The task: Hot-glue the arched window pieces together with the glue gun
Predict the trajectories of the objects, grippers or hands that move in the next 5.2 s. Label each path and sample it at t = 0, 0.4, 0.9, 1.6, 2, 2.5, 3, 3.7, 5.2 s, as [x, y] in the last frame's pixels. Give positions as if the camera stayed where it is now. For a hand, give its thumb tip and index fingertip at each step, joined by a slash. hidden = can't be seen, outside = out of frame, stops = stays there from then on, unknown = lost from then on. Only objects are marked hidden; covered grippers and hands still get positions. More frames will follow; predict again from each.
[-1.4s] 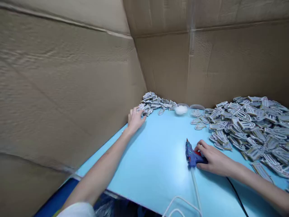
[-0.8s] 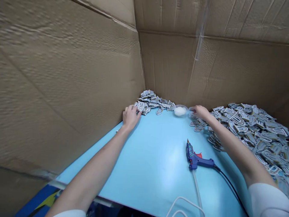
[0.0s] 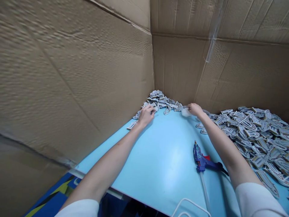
blue hot glue gun: [201, 160] [201, 160] [201, 160] [201, 160] [201, 160] [201, 160] [201, 160] [201, 160] [212, 143]
white arched window piece: [155, 109] [169, 124] [176, 136] [182, 148] [185, 152] [185, 152] [184, 151] [185, 151] [187, 151]
small translucent plastic pane: hidden hidden hidden [189, 111] [189, 136] [185, 142] [185, 150] [185, 152] [187, 151]
left hand: [153, 112]/[156, 113] [167, 126]/[170, 126] [174, 138]/[176, 138] [182, 152]/[185, 151] [189, 136]/[188, 141] [185, 148]/[183, 143] [182, 153]/[183, 144] [181, 153]/[185, 146] [184, 156]/[186, 148]
right hand: [186, 111]/[187, 109] [184, 111]/[185, 108] [184, 111]/[186, 109] [188, 108]/[188, 110] [189, 136]/[193, 137] [188, 142]/[186, 141] [186, 150]/[185, 150] [209, 165]/[211, 158] [207, 150]/[208, 154]

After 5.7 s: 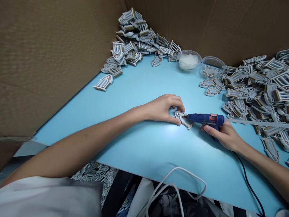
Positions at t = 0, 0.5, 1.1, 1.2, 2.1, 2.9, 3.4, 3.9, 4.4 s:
blue hot glue gun: [208, 120] [207, 119] [207, 119] [207, 119] [207, 119] [215, 118] [220, 117] stops
left hand: [181, 125]/[183, 115] [182, 125]/[183, 115] [182, 125]/[183, 115] [183, 125]/[184, 115] [182, 125]/[183, 115] [183, 125]/[184, 115] [186, 116]/[185, 115] [188, 113]/[182, 115] [189, 114]/[183, 118]
right hand: [202, 126]/[203, 131] [202, 125]/[209, 134] [202, 125]/[209, 134] [202, 125]/[209, 133] [202, 125]/[207, 132] [208, 125]/[208, 130] [213, 123]/[210, 130] [211, 123]/[209, 128] [210, 122]/[209, 128]

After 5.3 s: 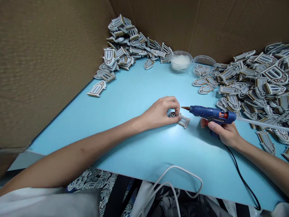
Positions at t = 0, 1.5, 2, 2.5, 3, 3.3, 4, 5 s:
blue hot glue gun: [213, 115] [205, 117] [203, 126] [199, 127] stops
left hand: [179, 117]/[177, 117] [177, 122]/[181, 115] [178, 119]/[180, 116] [179, 116]/[178, 118] [179, 112]/[176, 115] [176, 98]/[172, 103] [180, 106]/[174, 103] [177, 111]/[175, 113]
right hand: [207, 122]/[200, 125] [199, 122]/[201, 129] [202, 134]/[188, 123] [198, 136]/[185, 122] stops

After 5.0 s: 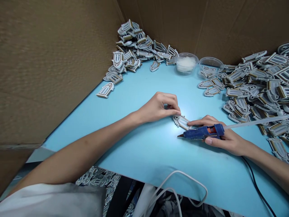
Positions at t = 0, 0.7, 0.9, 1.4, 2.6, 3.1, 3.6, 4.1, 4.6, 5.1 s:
blue hot glue gun: [204, 132] [204, 132] [204, 132] [204, 132] [207, 123] [207, 122] [206, 122] [206, 122] [225, 111] [214, 120]
left hand: [182, 114]/[179, 116] [184, 119]/[181, 121] [184, 122]/[182, 121] [179, 100]/[172, 104] [181, 127]/[184, 119] [182, 127]/[185, 119] [182, 128]/[185, 120] [182, 127]/[185, 120] [186, 132]/[192, 116] [174, 127]/[187, 121]
right hand: [202, 141]/[190, 126] [202, 141]/[189, 126] [202, 140]/[189, 126] [201, 140]/[189, 127] [201, 128]/[206, 135] [200, 127]/[206, 136] [201, 127]/[208, 135] [200, 128]/[204, 135] [219, 113]/[212, 122] [208, 126]/[209, 134]

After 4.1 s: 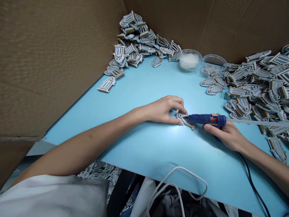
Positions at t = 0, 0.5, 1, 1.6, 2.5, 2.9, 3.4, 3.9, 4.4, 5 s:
blue hot glue gun: [208, 120] [228, 109] [216, 118] [208, 120] [208, 121] [208, 121] [208, 121] [208, 122] [223, 114] [225, 112]
white arched window piece: [186, 121] [187, 121] [180, 123] [187, 124] [187, 124] [187, 124] [187, 123] [187, 123] [187, 123] [188, 119]
small translucent plastic pane: [186, 122] [187, 120] [180, 122] [187, 123] [187, 123] [186, 123] [186, 123] [187, 123] [187, 122] [188, 120]
left hand: [184, 124]/[187, 117] [188, 129]/[194, 114] [176, 123]/[189, 118] [183, 124]/[188, 118] stops
right hand: [202, 125]/[205, 132] [222, 111]/[214, 120] [211, 123]/[210, 131] [202, 125]/[207, 133] [202, 125]/[210, 135] [202, 125]/[211, 134] [202, 126]/[211, 134] [201, 127]/[209, 134] [219, 119]/[214, 128] [220, 115]/[216, 126]

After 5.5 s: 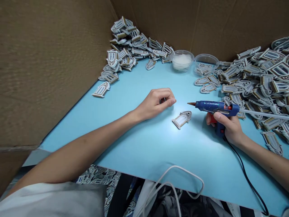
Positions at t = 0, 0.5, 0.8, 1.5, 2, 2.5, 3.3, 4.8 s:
blue hot glue gun: [218, 109] [219, 107] [219, 107] [205, 118] [203, 119] [202, 120] [202, 120] [211, 114]
left hand: [177, 100]/[169, 107] [178, 104]/[172, 112] [183, 129]/[178, 115] [173, 120]/[182, 118] [174, 120]/[182, 118] [174, 121]/[183, 118] stops
right hand: [212, 113]/[210, 124] [214, 110]/[211, 121] [213, 109]/[210, 121] [199, 124]/[207, 131] [197, 124]/[210, 132] [197, 124]/[208, 132] [196, 125]/[207, 133] [206, 118]/[207, 129]

